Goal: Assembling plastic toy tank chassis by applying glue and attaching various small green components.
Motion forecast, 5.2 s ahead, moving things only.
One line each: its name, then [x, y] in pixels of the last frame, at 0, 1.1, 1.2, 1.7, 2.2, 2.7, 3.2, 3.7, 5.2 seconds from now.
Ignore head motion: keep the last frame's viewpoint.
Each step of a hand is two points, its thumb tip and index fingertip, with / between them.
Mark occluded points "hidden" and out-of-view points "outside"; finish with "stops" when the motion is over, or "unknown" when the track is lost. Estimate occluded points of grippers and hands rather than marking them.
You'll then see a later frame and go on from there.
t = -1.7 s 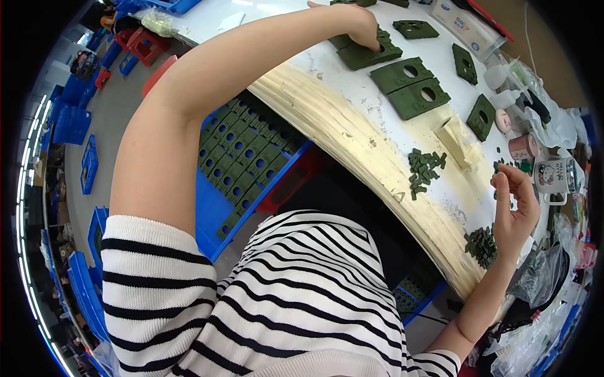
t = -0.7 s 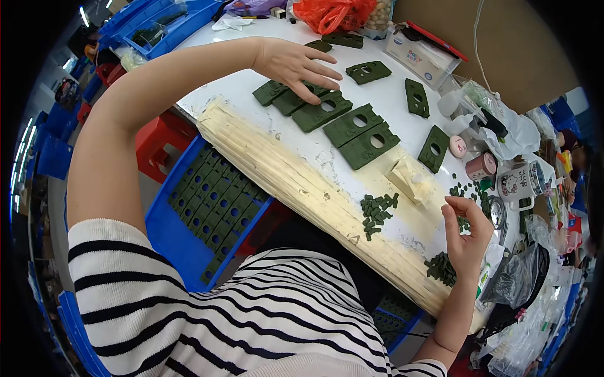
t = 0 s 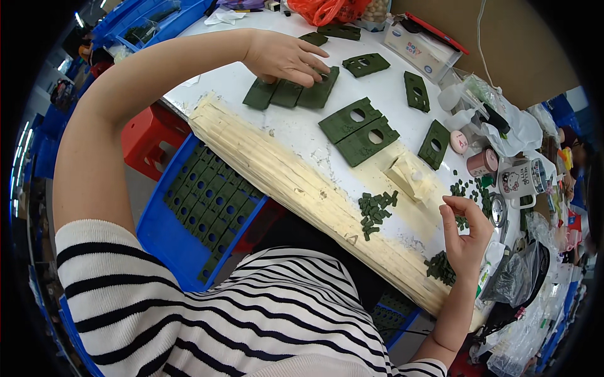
set of three green tank hulls: [290, 90] [242, 123] [192, 139] [187, 247] [193, 251] [192, 251] stops
pair of green tank hulls: [359, 132] [359, 132] [359, 132] [359, 132] [359, 132] [359, 132] [370, 129] [329, 118] [278, 109]
left hand: [279, 78]/[302, 79] [232, 123]/[223, 106] [181, 143]/[174, 131] [190, 260]/[180, 255] [186, 254]/[180, 251] [367, 156]/[356, 126] [351, 148]/[358, 126] [307, 112]/[328, 118] [270, 146]/[264, 123]
right hand: [445, 207]/[449, 200] [461, 212]/[459, 202] [462, 214]/[460, 201] [465, 212]/[462, 200] [464, 217]/[462, 205] [449, 211]/[452, 205] [445, 216]/[450, 209] [443, 216]/[447, 210] [456, 216]/[453, 206]

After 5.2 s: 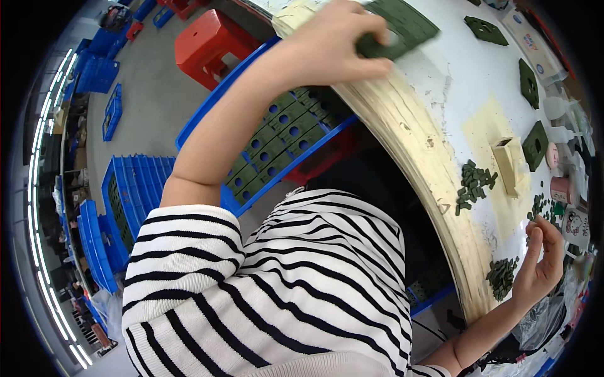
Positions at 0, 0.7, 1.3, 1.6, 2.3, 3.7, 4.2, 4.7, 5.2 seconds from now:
pair of green tank hulls: [398, 30] [214, 136] [217, 139] [221, 136] [216, 132] stops
left hand: [382, 65]/[379, 38] [209, 157]/[208, 148] [202, 140]/[193, 136] [207, 136]/[207, 142] [207, 142]/[209, 146] [219, 163]/[218, 170] [228, 160]/[230, 170] [217, 153]/[221, 161] [216, 154]/[224, 162]

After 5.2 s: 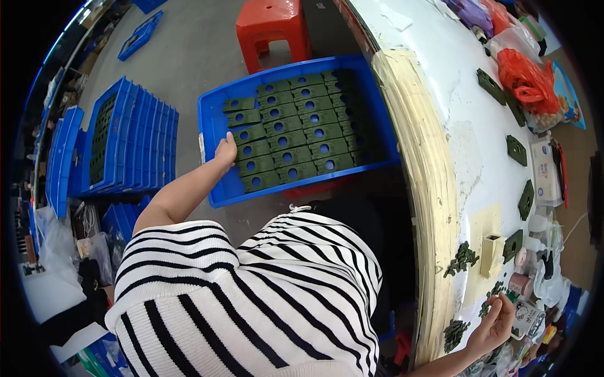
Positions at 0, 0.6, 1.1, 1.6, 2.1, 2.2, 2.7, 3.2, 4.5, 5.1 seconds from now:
green tank hull: [491, 87] [491, 87] [491, 87] [491, 87] [491, 87] [491, 87] [493, 92] [506, 179] [536, 199] [552, 216]
white and green glue bottle: hidden hidden hidden hidden hidden hidden hidden hidden [452, 361] outside
left hand: [229, 132]/[229, 143] [221, 121]/[221, 130] [240, 107]/[236, 101] [230, 112]/[225, 116] [280, 50]/[275, 40] [360, 41]/[360, 26] [485, 96]/[489, 81] [497, 183]/[508, 169] [530, 205]/[544, 189] [545, 224]/[561, 209]
right hand: [498, 302]/[500, 295] [500, 310]/[502, 303] [499, 307]/[499, 302] [496, 300]/[497, 295] [491, 311]/[491, 306] [488, 313]/[489, 309] [480, 332]/[481, 330] [486, 328]/[491, 326] [449, 373]/[456, 359] outside

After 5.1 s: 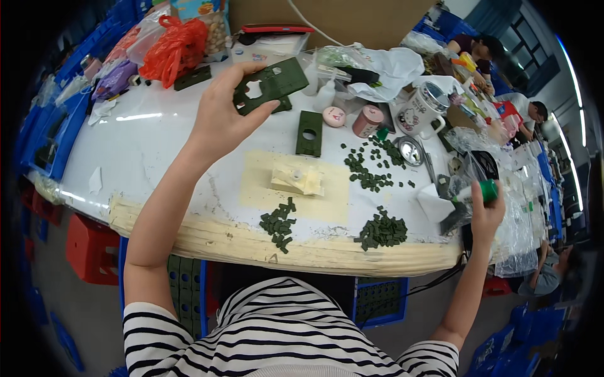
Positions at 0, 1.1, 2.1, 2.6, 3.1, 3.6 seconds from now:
green tank hull: [270, 86] [255, 92] [306, 187] [305, 183] [304, 183] hidden
white and green glue bottle: [477, 192] [461, 200] [375, 168] stops
left hand: [273, 101]/[265, 68] [258, 111]/[248, 76] [301, 212]/[308, 161] stops
right hand: [475, 185]/[481, 188] [485, 196]/[469, 189] [373, 176]/[371, 155] [369, 176]/[368, 154] stops

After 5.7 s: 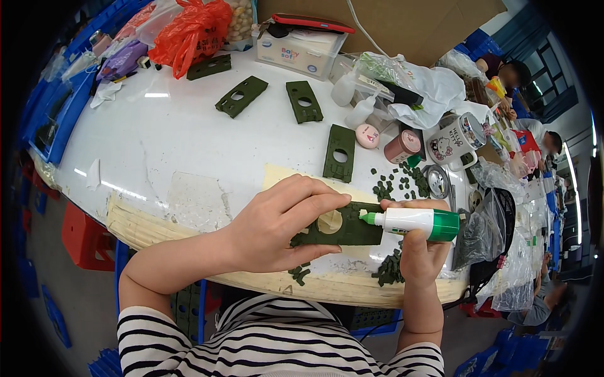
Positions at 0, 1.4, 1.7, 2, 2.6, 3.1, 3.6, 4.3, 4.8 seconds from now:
green tank hull: [338, 223] [340, 267] [339, 266] [339, 265] [339, 266] [339, 265] stops
white and green glue bottle: [413, 222] [405, 237] [399, 239] [398, 239] [397, 239] [397, 240] [395, 241] [411, 234] [396, 240]
left hand: [331, 248]/[348, 199] [335, 270]/[367, 220] [336, 269]/[366, 218] [333, 269]/[365, 214] [336, 269]/[366, 216] [337, 266]/[363, 216] unknown
right hand: [406, 232]/[411, 203] [406, 260]/[401, 215] [394, 264]/[396, 218] [394, 263]/[393, 217] [393, 262]/[395, 217] [400, 260]/[395, 216] [393, 262]/[390, 216] [424, 251]/[406, 211] [390, 269]/[393, 217]

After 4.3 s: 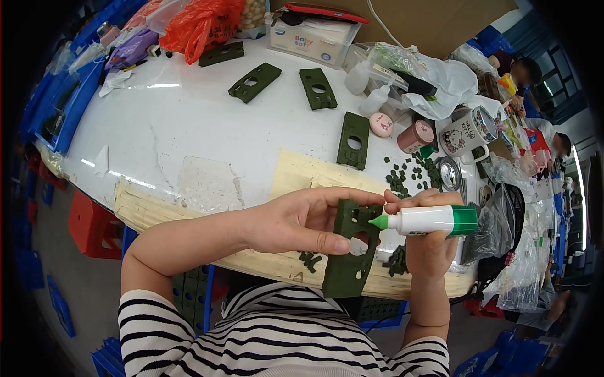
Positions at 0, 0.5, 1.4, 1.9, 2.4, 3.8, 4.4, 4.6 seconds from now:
white and green glue bottle: [427, 221] [412, 226] [412, 225] [436, 219] [434, 220] stops
right hand: [440, 238]/[421, 198] [406, 255]/[408, 203] [410, 248]/[408, 202] [448, 232]/[428, 199] [439, 233]/[429, 200] [440, 236]/[424, 203] stops

